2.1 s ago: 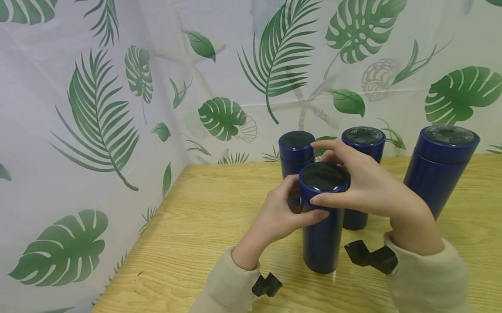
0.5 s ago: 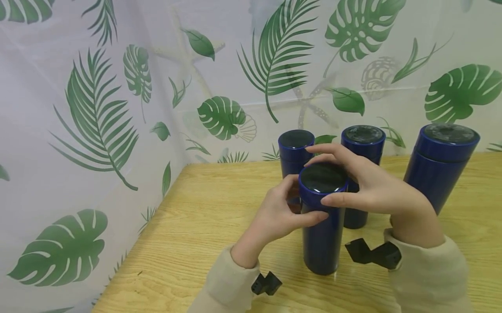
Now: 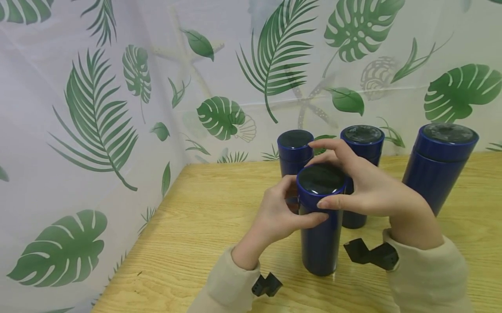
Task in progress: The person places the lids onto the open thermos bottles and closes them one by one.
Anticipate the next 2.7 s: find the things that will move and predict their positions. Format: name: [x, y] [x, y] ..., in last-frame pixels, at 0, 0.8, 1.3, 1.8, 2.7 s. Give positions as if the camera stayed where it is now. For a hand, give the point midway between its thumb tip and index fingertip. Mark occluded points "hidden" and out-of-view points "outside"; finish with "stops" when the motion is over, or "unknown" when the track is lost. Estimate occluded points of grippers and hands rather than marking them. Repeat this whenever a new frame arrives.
blue thermos bottle: [320, 237] [318, 236] [307, 235] [269, 224] hidden
blue thermos lid with black top: [322, 183] [319, 183] [305, 184] [260, 175] hidden
left hand: [319, 195] [321, 198] [312, 197] [274, 186] unknown

